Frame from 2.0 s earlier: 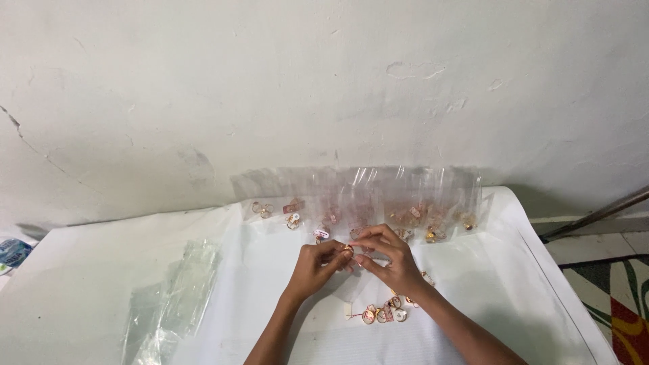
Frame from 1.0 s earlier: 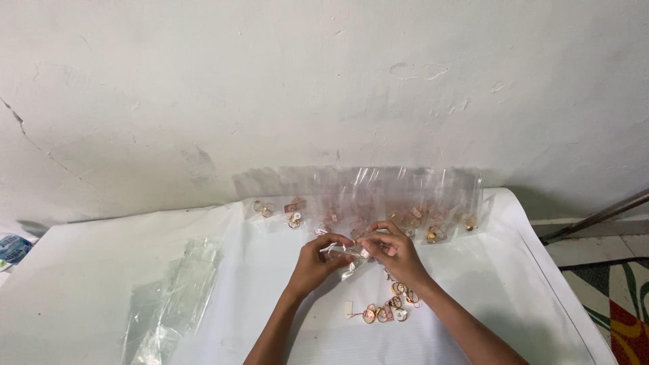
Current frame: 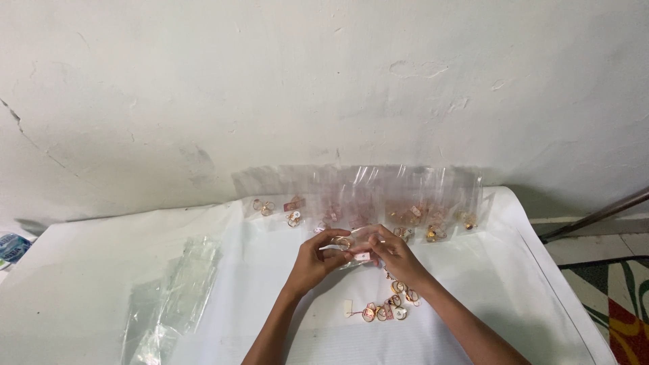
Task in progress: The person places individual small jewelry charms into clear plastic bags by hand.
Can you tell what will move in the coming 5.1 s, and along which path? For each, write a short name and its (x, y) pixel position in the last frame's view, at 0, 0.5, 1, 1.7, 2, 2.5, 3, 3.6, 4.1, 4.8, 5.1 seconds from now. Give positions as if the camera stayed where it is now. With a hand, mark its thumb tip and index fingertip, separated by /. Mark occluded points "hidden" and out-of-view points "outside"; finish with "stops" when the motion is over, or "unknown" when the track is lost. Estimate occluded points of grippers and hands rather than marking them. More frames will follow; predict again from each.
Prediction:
gold ring with white tag: (344, 244) (343, 246) (339, 247) (356, 257) (393, 236) (445, 233) (472, 230) stops
small clear plastic bag: (356, 246) (358, 246) (358, 242) (362, 238) (398, 221) (450, 218) (479, 216) stops
small clear plastic bag: hidden hidden hidden hidden hidden hidden hidden hidden (207, 252) (212, 227) (243, 212)
left hand: (349, 261)/(348, 234) (350, 264)/(350, 235) (350, 260)/(347, 232) (347, 258)/(346, 244) (348, 258)/(348, 245) (347, 255)/(347, 245) (348, 255)/(348, 247) (245, 237)/(232, 222) (239, 252)/(225, 234) (214, 229)/(221, 218) (229, 221)/(231, 209)
right hand: (372, 236)/(355, 240) (371, 238)/(359, 240) (372, 236)/(359, 248) (371, 240)/(374, 215) (407, 216)/(403, 209) (459, 214)/(458, 207) (492, 214)/(490, 207) (385, 246)/(378, 244) (355, 315)/(351, 307) (374, 312)/(364, 306) (369, 317)/(361, 307)

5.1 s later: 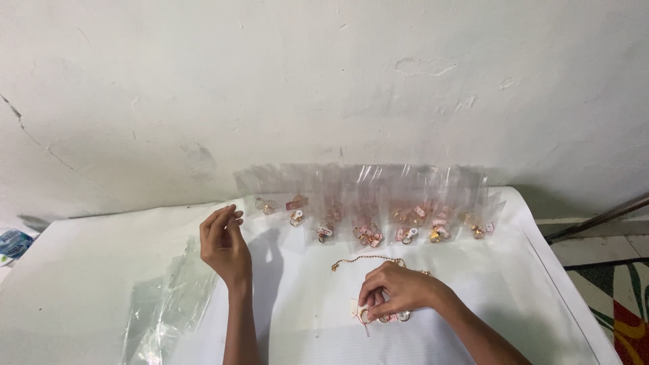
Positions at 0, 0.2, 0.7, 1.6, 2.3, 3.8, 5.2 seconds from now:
gold ring with red-printed tag: (365, 315) (367, 316) (367, 316) (366, 250) (360, 253) (374, 235) (356, 250)
small clear plastic bag: (246, 211) (286, 226) (343, 236) (341, 245) (350, 266) (353, 248) (351, 261)
left hand: (232, 219)/(235, 207) (270, 219)/(268, 209) (344, 244)/(328, 216) (330, 237)/(329, 224) (356, 258)/(355, 252) (341, 246)/(338, 221) (353, 255)/(353, 251)
right hand: (372, 319)/(364, 308) (354, 280)/(348, 263) (362, 258)/(358, 252) (372, 253)/(366, 242) (366, 250)/(361, 246) (380, 237)/(381, 231) (364, 253)/(363, 247)

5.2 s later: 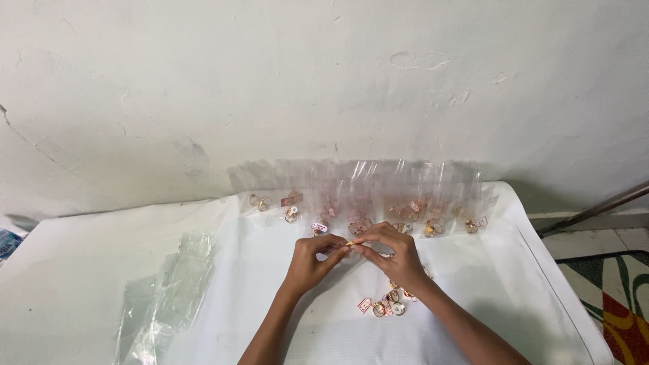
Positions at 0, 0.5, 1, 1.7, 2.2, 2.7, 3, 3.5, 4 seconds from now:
gold ring with red-printed tag: (351, 244) (342, 232) (344, 235) (347, 239) (348, 243) (359, 240) (353, 249) (347, 255) (353, 253)
small clear plastic bag: (346, 255) (347, 247) (347, 249) (346, 253) (348, 257) (355, 246) (354, 255) (354, 252) (360, 243)
left hand: (347, 249)/(348, 245) (340, 237)/(340, 235) (342, 241)/(341, 237) (343, 243)/(344, 240) (346, 247)/(347, 244) (351, 262)/(355, 244) (351, 263)/(355, 246) (350, 266)/(353, 247) (352, 272)/(346, 230)

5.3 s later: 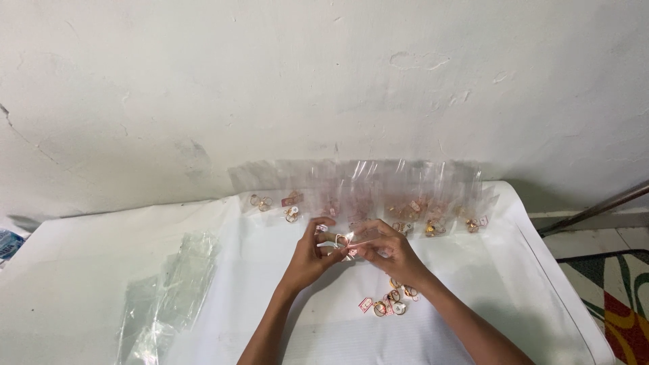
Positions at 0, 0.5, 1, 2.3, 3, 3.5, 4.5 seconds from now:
gold ring with red-printed tag: (342, 242) (340, 244) (346, 245) (338, 238) (335, 239) (342, 242) (364, 230)
small clear plastic bag: (357, 242) (357, 240) (357, 242) (358, 237) (355, 239) (360, 239) (370, 218)
left hand: (345, 253)/(334, 221) (345, 252)/(337, 219) (340, 251)/(336, 218) (340, 254)/(340, 225) (333, 241)/(333, 223) (340, 250)/(334, 219) (274, 222)/(269, 207)
right hand: (358, 250)/(352, 247) (359, 250)/(351, 241) (358, 256)/(354, 252) (359, 252)/(352, 243) (356, 259)/(348, 242) (366, 242)/(363, 236) (373, 230)/(370, 220)

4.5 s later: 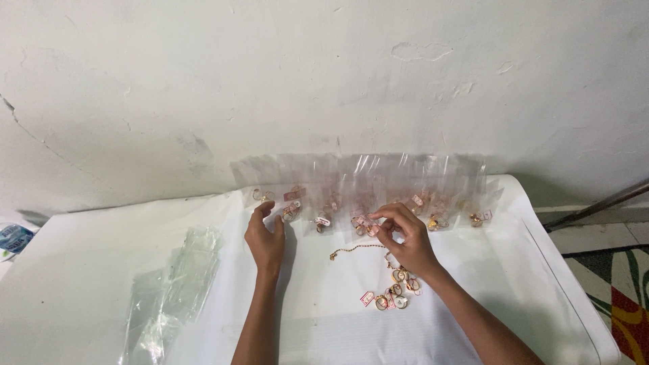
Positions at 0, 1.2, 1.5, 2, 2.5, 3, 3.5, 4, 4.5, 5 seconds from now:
gold ring with red-printed tag: (367, 227) (399, 225) (399, 225) hidden hidden hidden hidden hidden hidden hidden
small clear plastic bag: (373, 215) (401, 210) (401, 210) hidden hidden hidden hidden hidden hidden hidden
ring with dark stone: (403, 268) (401, 266) (401, 265) (386, 239) (377, 230) (378, 225) stops
small clear plastic bag: hidden hidden hidden (221, 233) (232, 211) (266, 191) (312, 202) (316, 211) (316, 201) (317, 207)
left hand: (277, 219)/(271, 204) (269, 226)/(266, 210) (244, 240)/(229, 225) (232, 240)/(227, 224) (234, 213)/(238, 207) (260, 207)/(261, 209) (311, 220)/(308, 222) (313, 223)/(311, 217) (320, 226)/(316, 209) (315, 221)/(313, 212)
right hand: (376, 227)/(372, 217) (400, 270)/(399, 265) (401, 270)/(402, 265) (390, 240)/(383, 237) (386, 234)/(378, 228) (385, 231)/(378, 220) (382, 229)/(382, 219) (382, 232)/(379, 219) (383, 226)/(374, 217) (385, 222)/(379, 212)

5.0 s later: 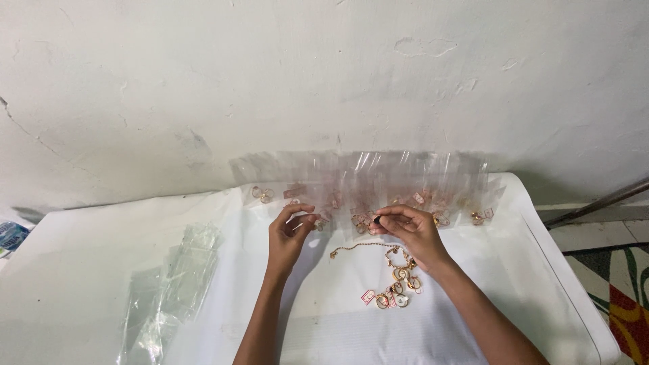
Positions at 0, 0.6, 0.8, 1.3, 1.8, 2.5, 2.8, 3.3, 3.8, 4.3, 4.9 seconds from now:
ring with dark stone: (377, 220) (392, 205) (388, 206) (390, 204) (383, 210) (373, 221) (375, 219) (376, 217) (362, 242) (369, 226) (366, 243)
small clear plastic bag: (316, 205) (318, 207) (319, 207) (320, 208) (325, 218) (339, 233) (337, 233) (336, 234) (343, 244) (344, 243) (354, 253)
left hand: (314, 218)/(312, 209) (318, 219)/(315, 202) (319, 220)/(317, 203) (318, 218)/(316, 203) (323, 223)/(318, 205) (338, 236)/(328, 222) (333, 230)/(332, 219) (334, 228)/(334, 235) (337, 231)/(339, 236) (342, 240)/(340, 229) (346, 250)/(348, 243)
right hand: (384, 219)/(378, 210) (392, 215)/(395, 203) (391, 215)/(397, 198) (394, 210)/(395, 197) (390, 216)/(384, 202) (379, 229)/(377, 218) (379, 226)/(377, 216) (382, 223)/(380, 213) (371, 247)/(366, 237) (376, 231)/(374, 224) (374, 240)/(369, 237)

